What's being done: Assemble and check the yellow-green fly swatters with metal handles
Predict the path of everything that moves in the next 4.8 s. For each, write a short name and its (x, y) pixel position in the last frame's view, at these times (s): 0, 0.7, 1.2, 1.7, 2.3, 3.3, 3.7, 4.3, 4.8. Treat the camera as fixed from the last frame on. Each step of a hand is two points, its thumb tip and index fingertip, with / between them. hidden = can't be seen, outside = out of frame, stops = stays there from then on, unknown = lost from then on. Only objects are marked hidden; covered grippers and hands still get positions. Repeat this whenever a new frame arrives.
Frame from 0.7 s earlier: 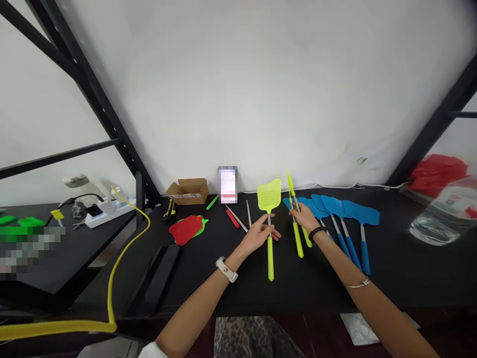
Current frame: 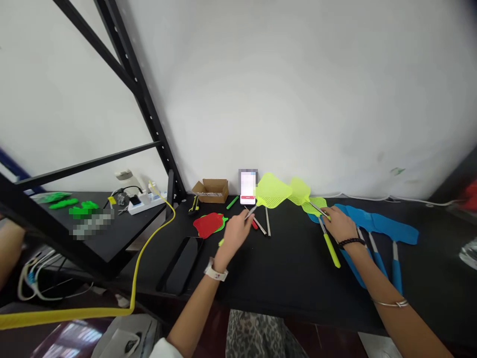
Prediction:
yellow-green fly swatter: (263, 198) (229, 221) (240, 219) (262, 224) (261, 240) (253, 221) (245, 221) (242, 220) (238, 211)
yellow-green fly swatter: (304, 198) (298, 220) (280, 218) (310, 228) (306, 243) (316, 225) (316, 226) (309, 254) (301, 328)
red plastic handle grip: (253, 224) (253, 224) (260, 220) (284, 222) (285, 234) (256, 221) stops
thin metal rod: (259, 224) (259, 224) (262, 224) (286, 228) (287, 250) (278, 268) stops
thin metal rod: (268, 221) (268, 221) (265, 219) (289, 222) (292, 239) (284, 258) stops
left hand: (252, 215)/(249, 220) (216, 217)/(209, 212) (224, 210)/(216, 217) (245, 216)/(238, 224) (244, 223)/(238, 235) (232, 214)/(228, 222) (226, 215)/(220, 222) (226, 217)/(219, 223) (228, 212)/(218, 219)
right hand: (325, 215)/(322, 210) (328, 212)/(333, 218) (305, 202)/(309, 212) (335, 207)/(347, 223) (322, 212)/(335, 228) (347, 212)/(353, 227) (347, 210)/(353, 226) (345, 256)/(354, 268) (371, 347)/(346, 320)

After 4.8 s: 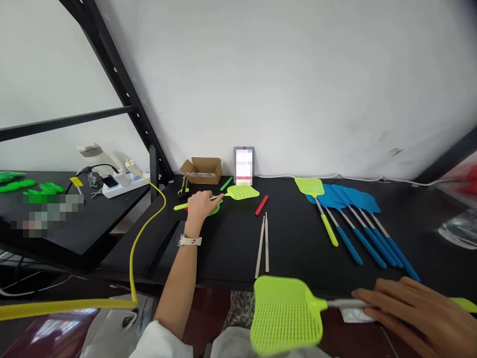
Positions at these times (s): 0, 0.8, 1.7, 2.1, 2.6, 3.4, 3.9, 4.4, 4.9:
yellow-green fly swatter: (234, 193) (237, 191) (235, 201) (235, 202) (226, 196) (240, 209) (245, 210) (245, 208) (224, 197)
yellow-green fly swatter: (306, 308) (292, 276) (292, 237) (309, 207) (314, 226) (288, 207) (292, 208) stops
red plastic handle grip: (262, 205) (262, 205) (262, 205) (262, 205) (262, 205) (256, 203) (262, 205) (273, 207) (249, 212)
thin metal rod: (260, 247) (269, 239) (267, 213) (267, 213) (267, 213) (261, 211) (267, 214) (264, 214) (245, 219)
thin metal rod: (267, 242) (273, 236) (273, 213) (273, 214) (273, 214) (264, 210) (269, 211) (280, 209) (253, 212)
left hand: (223, 195)/(211, 202) (226, 194)/(214, 203) (218, 197)/(211, 205) (217, 199)/(211, 206) (204, 195)/(200, 202) (220, 201)/(216, 206) (223, 201)/(220, 207) (222, 199)/(219, 207) (200, 194)/(196, 202)
right hand: (377, 324)/(352, 300) (335, 281)/(326, 282) (327, 244)/(320, 239) (357, 234)/(346, 222) (357, 233)/(349, 228) (314, 201)/(314, 204) (317, 205)/(318, 208) stops

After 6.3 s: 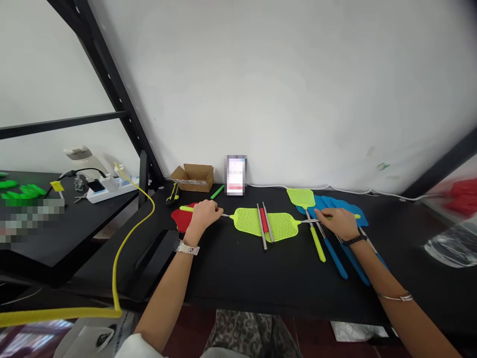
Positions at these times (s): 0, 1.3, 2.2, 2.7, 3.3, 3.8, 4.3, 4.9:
yellow-green fly swatter: (241, 219) (248, 221) (244, 219) (246, 224) (240, 224) (247, 230) (254, 227) (256, 227)
yellow-green fly swatter: (290, 225) (298, 216) (321, 207) (316, 220) (320, 223) (309, 232) (302, 224) (303, 227)
red plastic handle grip: (264, 220) (257, 217) (295, 225) (284, 236) (279, 238) (275, 240) (272, 233) (268, 229)
thin metal rod: (262, 228) (261, 217) (299, 222) (284, 232) (284, 237) (279, 239) (275, 233) (261, 220)
thin metal rod: (268, 222) (283, 221) (299, 217) (281, 227) (283, 226) (279, 227) (275, 222) (265, 208)
left hand: (217, 209)/(213, 214) (225, 213)/(222, 219) (221, 211)/(217, 217) (223, 214)/(219, 221) (217, 214)/(213, 221) (225, 216)/(221, 221) (231, 216)/(227, 223) (234, 217)/(230, 226)
right hand: (314, 211)/(326, 223) (333, 205)/(341, 219) (364, 207)/(367, 214) (352, 211)/(356, 219) (353, 213)/(359, 221) (338, 215)/(351, 228) (334, 211)/(343, 226) (333, 210)/(345, 225)

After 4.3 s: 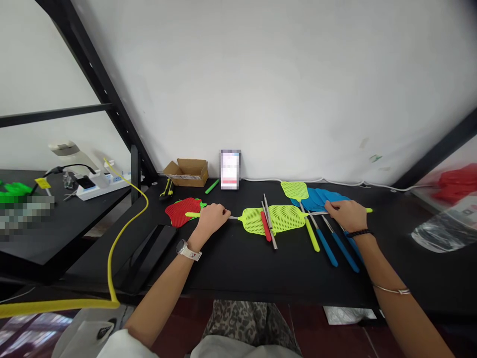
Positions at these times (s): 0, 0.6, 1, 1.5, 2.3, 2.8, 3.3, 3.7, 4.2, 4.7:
yellow-green fly swatter: (248, 220) (251, 220) (246, 217) (235, 202) (247, 209) (243, 208) (234, 205) (231, 201) (231, 196) (243, 219)
yellow-green fly swatter: (296, 216) (297, 219) (302, 201) (300, 189) (292, 190) (285, 196) (317, 221) (320, 245) (292, 229) (300, 195)
red plastic handle grip: (266, 226) (263, 222) (277, 214) (287, 202) (287, 202) (282, 212) (275, 222) (270, 230) (262, 215) (261, 208)
thin metal rod: (269, 226) (256, 213) (263, 201) (271, 191) (271, 191) (267, 201) (267, 207) stops
thin metal rod: (269, 215) (259, 201) (264, 192) (265, 186) (265, 186) (261, 196) stops
left hand: (225, 210)/(222, 217) (229, 211)/(225, 219) (222, 208)/(219, 215) (216, 202)/(211, 209) (234, 214)/(225, 218) (230, 212)/(220, 217) (222, 209)/(212, 215) (219, 206)/(209, 213) (219, 202)/(210, 210) (227, 218)/(214, 226)
right hand: (326, 203)/(335, 217) (326, 202)/(337, 216) (339, 198)/(341, 211) (329, 203)/(332, 202) (319, 204)/(318, 202) (314, 209)/(314, 208) (332, 204)/(346, 218) (327, 220)/(342, 226) (315, 211)/(328, 222) (334, 196)/(332, 213)

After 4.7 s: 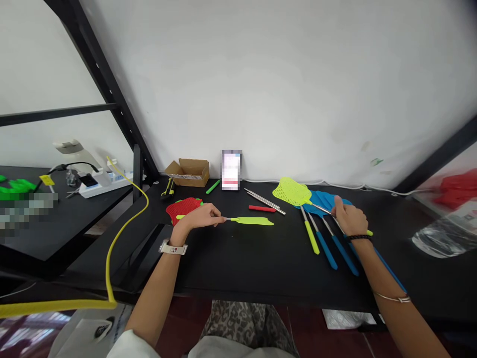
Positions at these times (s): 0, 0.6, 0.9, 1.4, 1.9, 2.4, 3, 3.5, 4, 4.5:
yellow-green fly swatter: (243, 220) (238, 210) (245, 211) (248, 211) stops
yellow-green fly swatter: (300, 197) (288, 197) (281, 198) (283, 197) (289, 195) (304, 192) (308, 193) (291, 202) stops
red plastic handle grip: (262, 209) (262, 203) (259, 209) (254, 214) (264, 208) (272, 201) (272, 201) (261, 205) (258, 207) (263, 203)
thin metal rod: (267, 203) (266, 203) (262, 208) (258, 213) (284, 216) (291, 212) (291, 212) (289, 218) stops
thin metal rod: (262, 198) (262, 197) (256, 200) (257, 203) (280, 206) (284, 196) (284, 196) (269, 203) stops
left hand: (227, 218)/(214, 226) (226, 212)/(216, 220) (235, 215)/(226, 222) (238, 215)/(228, 223) (238, 214)/(229, 221) (235, 214)/(224, 223) (237, 216)/(226, 224) stops
right hand: (334, 199)/(332, 215) (311, 209)/(318, 217) (305, 212)/(310, 219) (307, 210)/(312, 217) (311, 208)/(317, 216) (323, 206)/(330, 213) (328, 208)/(334, 214) (314, 212)/(320, 221) stops

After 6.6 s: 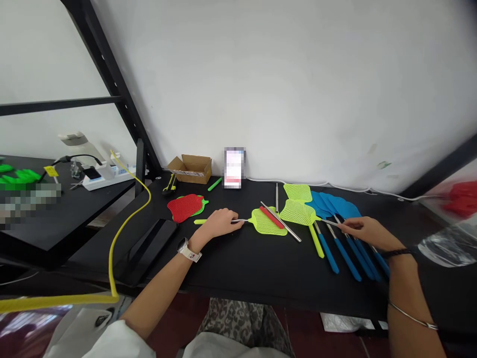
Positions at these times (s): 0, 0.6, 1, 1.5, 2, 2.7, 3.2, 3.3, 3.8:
yellow-green fly swatter: (259, 221) (259, 218) (259, 219) (262, 220) (259, 217) (268, 231) (266, 226) (266, 225) (265, 218)
yellow-green fly swatter: hidden (300, 216) (307, 199) (309, 204) (314, 202) (311, 206) (290, 205) (287, 205) (303, 192)
red plastic handle grip: (271, 217) (272, 213) (266, 213) (274, 217) (291, 222) (294, 223) (289, 221) (287, 220) (279, 203)
thin metal rod: (282, 222) (288, 215) (291, 212) (291, 212) (291, 212) (291, 212) (274, 213) (275, 215) (264, 200)
left hand: (244, 221)/(232, 227) (246, 220)/(231, 228) (246, 221)/(234, 226) (248, 222)/(236, 227) (246, 220)/(235, 227) (251, 230)/(238, 235) (253, 226)/(242, 231) (253, 225)/(242, 231) (251, 222)/(241, 229)

